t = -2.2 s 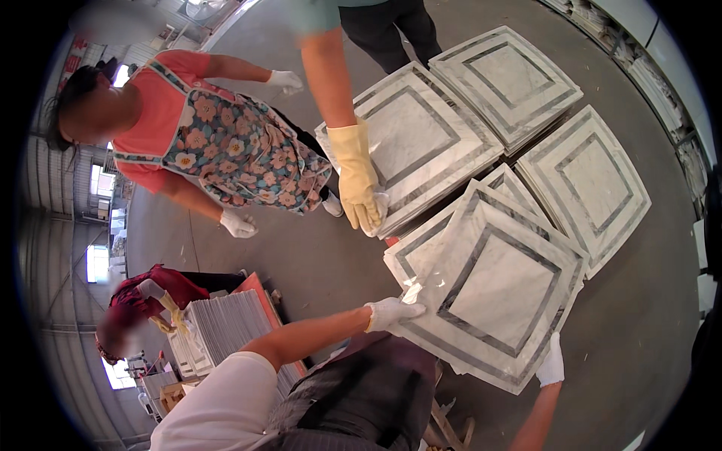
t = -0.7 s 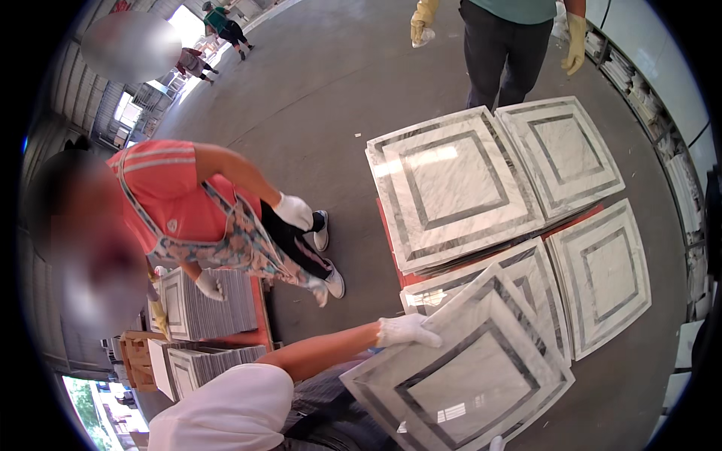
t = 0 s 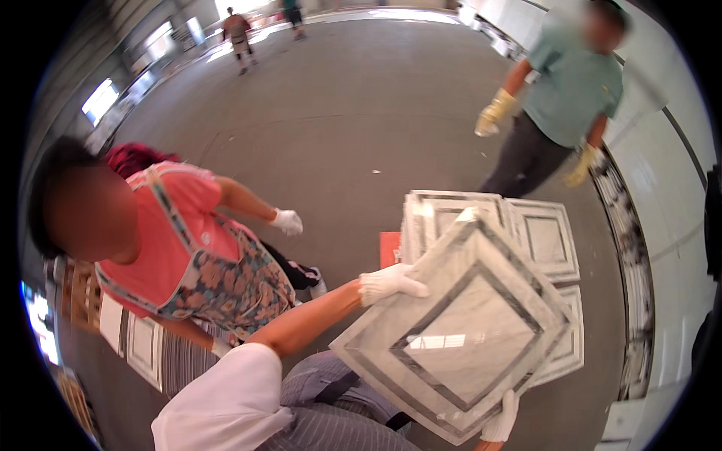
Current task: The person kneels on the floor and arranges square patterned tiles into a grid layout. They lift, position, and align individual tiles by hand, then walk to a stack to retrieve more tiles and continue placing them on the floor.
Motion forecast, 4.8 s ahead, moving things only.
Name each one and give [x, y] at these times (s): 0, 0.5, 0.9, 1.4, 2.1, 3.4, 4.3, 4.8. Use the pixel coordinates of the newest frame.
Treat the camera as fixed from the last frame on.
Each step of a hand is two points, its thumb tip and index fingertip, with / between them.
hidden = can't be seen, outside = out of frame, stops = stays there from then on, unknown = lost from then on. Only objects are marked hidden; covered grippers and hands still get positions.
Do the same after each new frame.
square white marble tile with gray borders: [469, 334] [453, 350] [431, 337] [420, 314] [401, 290] [411, 279] [417, 287] [417, 279]
left hand: [429, 298]/[438, 291] [395, 317]/[407, 304] [361, 302]/[377, 291] [349, 284]/[362, 274] [332, 287]/[339, 264] [341, 294]/[342, 283] [351, 318]/[347, 302] [349, 309]/[344, 294]
right hand: [511, 393]/[507, 383] [501, 387]/[500, 380] [478, 391]/[481, 380] [486, 373]/[493, 357] [475, 316]/[472, 305] [481, 304]/[480, 288] [486, 296]/[481, 280] [481, 290]/[477, 274]

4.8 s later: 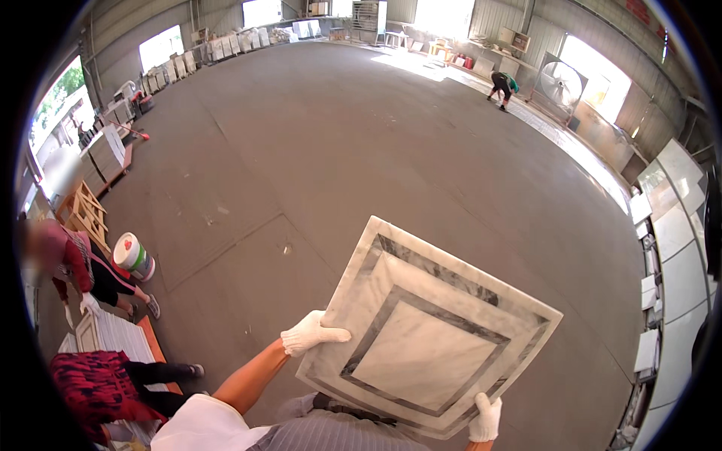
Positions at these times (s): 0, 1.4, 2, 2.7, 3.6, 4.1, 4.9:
square white marble tile with gray borders: [425, 352] [366, 263] [367, 249] [372, 256] [374, 234] [384, 220] [419, 165]
left hand: [346, 338]/[349, 326] [298, 256]/[301, 255] [309, 226]/[313, 228] [308, 234]/[313, 237] [316, 210]/[322, 215] [338, 189]/[344, 196] [373, 150]/[378, 159]
right hand: [477, 395]/[480, 380] [430, 298]/[430, 290] [419, 295]/[423, 290] [427, 296]/[428, 293] [427, 272]/[430, 269] [421, 267]/[427, 268] [453, 188]/[455, 189]

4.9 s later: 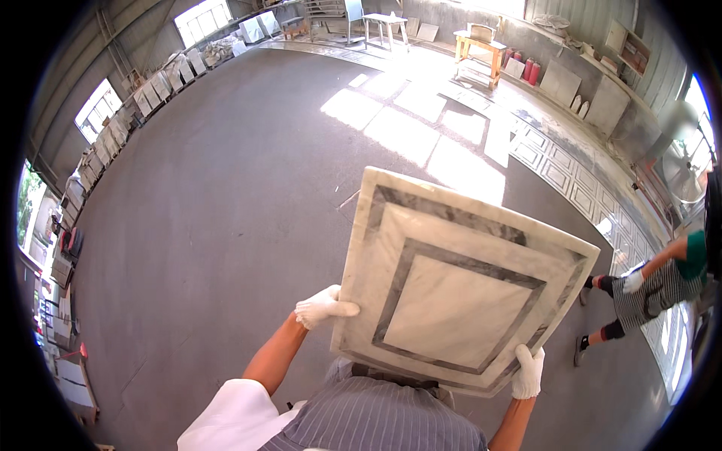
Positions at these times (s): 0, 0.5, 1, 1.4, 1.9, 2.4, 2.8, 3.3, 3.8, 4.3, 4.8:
square white marble tile with gray borders: [455, 308] [470, 176] [481, 114] [492, 96] [499, 92] [495, 100] [491, 119] [491, 134] stops
left hand: [358, 312]/[368, 300] [413, 155]/[413, 156] [444, 94]/[442, 99] [464, 76]/[462, 81] [478, 79]/[475, 83] [477, 91]/[476, 94] [475, 110]/[473, 113] [478, 122]/[476, 126] [479, 124]/[478, 128] stops
right hand: [520, 348]/[519, 335] [522, 201]/[519, 198] [517, 127]/[516, 129] [520, 109]/[520, 112] [521, 103]/[521, 106] [513, 110]/[512, 114] [507, 128]/[506, 133] [505, 142]/[503, 144] [505, 146]/[504, 148] [506, 145]/[507, 150] [521, 132]/[520, 134]

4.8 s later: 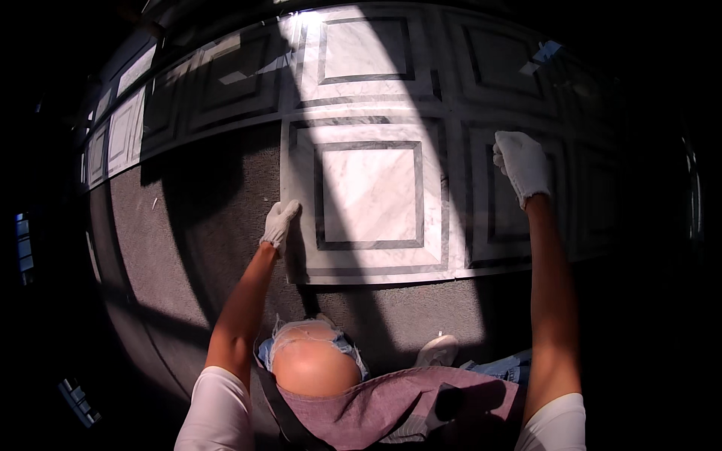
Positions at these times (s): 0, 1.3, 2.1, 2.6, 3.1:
left hand: [296, 203]/[295, 205] [297, 206]/[283, 202] [302, 217]/[284, 204] [303, 218]/[284, 205] [292, 219]/[278, 188]
right hand: [497, 140]/[494, 151] [434, 268]/[422, 275] [420, 267]/[422, 273] [419, 269]/[423, 277] [422, 264]/[428, 273]

